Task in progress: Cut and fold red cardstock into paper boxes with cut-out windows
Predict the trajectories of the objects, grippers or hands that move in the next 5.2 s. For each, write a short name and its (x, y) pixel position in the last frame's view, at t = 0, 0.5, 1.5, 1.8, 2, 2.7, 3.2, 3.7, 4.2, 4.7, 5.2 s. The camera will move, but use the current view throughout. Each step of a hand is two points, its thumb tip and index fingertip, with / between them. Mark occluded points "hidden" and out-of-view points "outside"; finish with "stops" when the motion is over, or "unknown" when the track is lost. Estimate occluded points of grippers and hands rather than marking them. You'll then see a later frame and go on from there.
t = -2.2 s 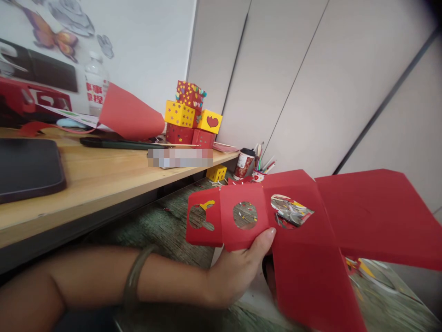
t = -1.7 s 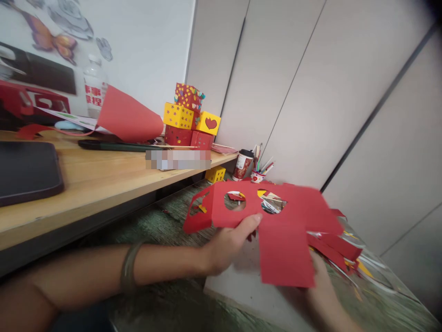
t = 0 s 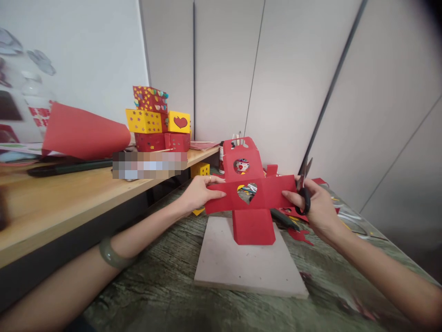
red cross-shaped cardstock box template with cut-out windows: (252, 201) (253, 197) (259, 245) (265, 246) (265, 247) (252, 250) (254, 252) (252, 262) stops
black-handled scissors: (303, 189) (305, 186) (293, 207) (314, 207) (320, 216) (320, 216) (320, 216) (320, 216) (320, 216) (317, 216) (330, 213)
dark green utility knife: (283, 219) (283, 219) (283, 219) (283, 219) (283, 219) (272, 212) (319, 181) (309, 225) (308, 262) (306, 265) (306, 265)
left hand: (227, 195)/(227, 185) (224, 181)/(226, 173) (215, 244)/(232, 229) (242, 262)/(264, 226) (252, 317)/(275, 272) (252, 302)/(265, 278) (252, 300)/(264, 279) unknown
right hand: (281, 191)/(286, 184) (285, 188)/(285, 180) (291, 215)/(293, 208) (318, 203)/(322, 203) (324, 212)/(327, 212) (275, 216)/(285, 216) (296, 190)/(300, 188) (294, 214)/(282, 207) (303, 241)/(282, 231) (325, 223)/(330, 225) (335, 218)/(334, 213)

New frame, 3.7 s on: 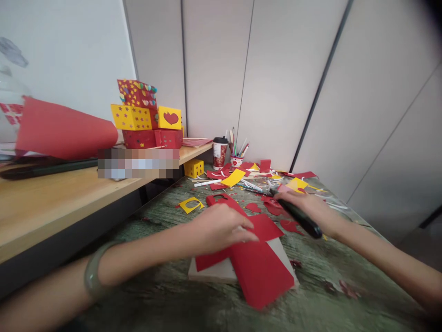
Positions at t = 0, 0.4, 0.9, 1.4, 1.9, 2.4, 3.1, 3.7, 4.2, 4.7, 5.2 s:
black-handled scissors: (310, 208) (310, 208) (308, 208) (320, 204) (350, 227) (398, 283) (399, 324) (350, 255) (310, 209) (312, 216) (307, 218)
dark green utility knife: (300, 217) (299, 251) (297, 255) stops
small red cardstock piece: hidden hidden hidden (263, 176) (291, 194) (327, 245) (328, 254) (315, 224) (289, 193) (291, 199) (287, 199)
right hand: (286, 207)/(274, 200) (295, 232)/(275, 223) (315, 214)/(320, 215) (324, 209)/(323, 204) (333, 224)/(322, 223) (375, 275)/(345, 257) (376, 318)/(354, 322) (347, 271)/(330, 280) (302, 215)/(302, 231) (307, 223)/(301, 235) (305, 228)/(300, 240)

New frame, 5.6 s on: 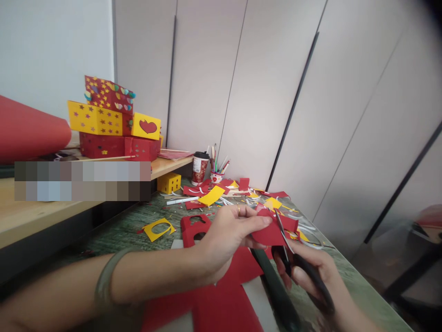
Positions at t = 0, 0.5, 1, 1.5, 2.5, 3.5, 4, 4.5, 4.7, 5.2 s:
black-handled scissors: (290, 254) (292, 252) (293, 253) (295, 254) (298, 257) (304, 253) (297, 254) (294, 254) (295, 254) (301, 257)
small red cardstock piece: (268, 229) (269, 228) (270, 229) (272, 231) (275, 235) (269, 234) (270, 238) stops
left hand: (271, 218)/(260, 226) (272, 217)/(262, 223) (274, 220)/(262, 227) (276, 219)/(265, 226) (282, 227)/(268, 231) (278, 225)/(264, 222) (281, 227)/(268, 230) (282, 228)/(273, 233) (282, 229)/(271, 232) (284, 230)/(269, 231)
right hand: (286, 270)/(287, 279) (292, 271)/(293, 286) (299, 271)/(292, 284) (298, 270)/(299, 286) (297, 270)/(292, 282) (307, 271)/(289, 265) (296, 274)/(285, 270) (278, 272)/(281, 263) (284, 272)/(289, 277) (299, 276)/(292, 280)

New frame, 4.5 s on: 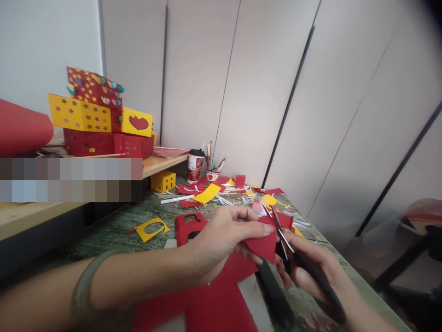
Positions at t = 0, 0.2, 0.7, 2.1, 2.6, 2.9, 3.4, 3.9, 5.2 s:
black-handled scissors: (288, 251) (289, 251) (295, 254) (297, 254) (299, 255) (300, 255) (303, 256) (303, 255) (294, 249)
small red cardstock piece: (263, 238) (263, 238) (263, 239) (260, 236) (258, 235) (258, 235) (258, 231) (256, 225) (259, 217)
right hand: (272, 269)/(275, 261) (278, 270)/(282, 275) (292, 275)/(286, 278) (295, 281)/(298, 288) (288, 277)/(291, 278) unknown

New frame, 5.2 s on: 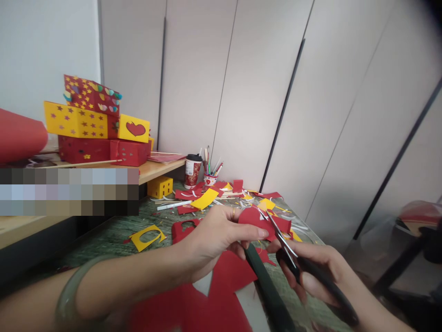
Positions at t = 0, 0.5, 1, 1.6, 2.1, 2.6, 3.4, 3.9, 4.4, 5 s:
small red cardstock piece: (256, 224) (257, 224) (257, 224) (259, 217) (260, 220) (260, 220) (263, 225) (263, 225) (264, 229) (265, 229)
left hand: (270, 234)/(262, 240) (270, 234)/(260, 240) (268, 236)/(256, 241) (262, 220)/(254, 220) (266, 226)/(263, 231) (268, 230)/(259, 233) (268, 237)/(259, 239) (266, 238)/(258, 241) (271, 242)/(262, 241) (272, 242)/(259, 243)
right hand: (292, 275)/(292, 286) (289, 276)/(287, 284) (289, 280)/(277, 276) (298, 275)/(272, 264) (299, 275)/(286, 289) (288, 282)/(278, 276) (288, 285)/(266, 271) (290, 290)/(273, 276) (291, 284)/(273, 275) (294, 283)/(276, 277)

